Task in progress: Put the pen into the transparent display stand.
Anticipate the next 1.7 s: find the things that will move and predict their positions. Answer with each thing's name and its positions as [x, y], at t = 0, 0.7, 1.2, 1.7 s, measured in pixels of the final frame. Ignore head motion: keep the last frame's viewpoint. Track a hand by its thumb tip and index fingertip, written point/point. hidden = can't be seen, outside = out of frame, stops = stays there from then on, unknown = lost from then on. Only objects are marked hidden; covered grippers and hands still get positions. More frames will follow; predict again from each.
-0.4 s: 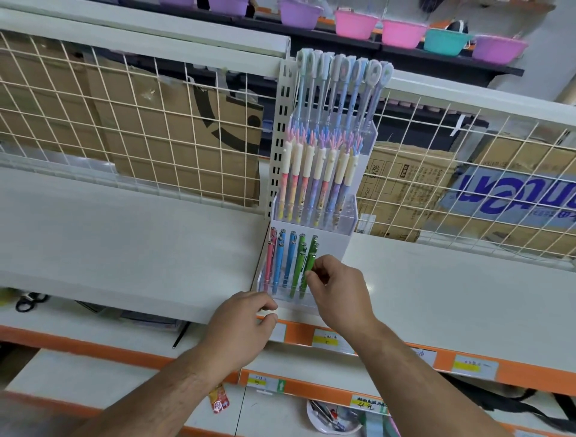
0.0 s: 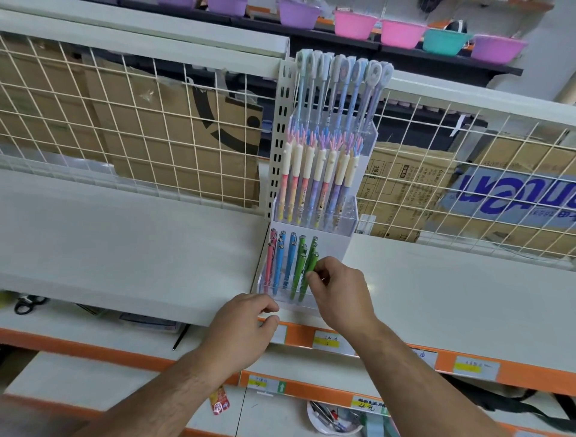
right hand: [310, 268]/[313, 272] [310, 270]/[314, 275] [299, 271]/[309, 270] [309, 270]/[315, 277]

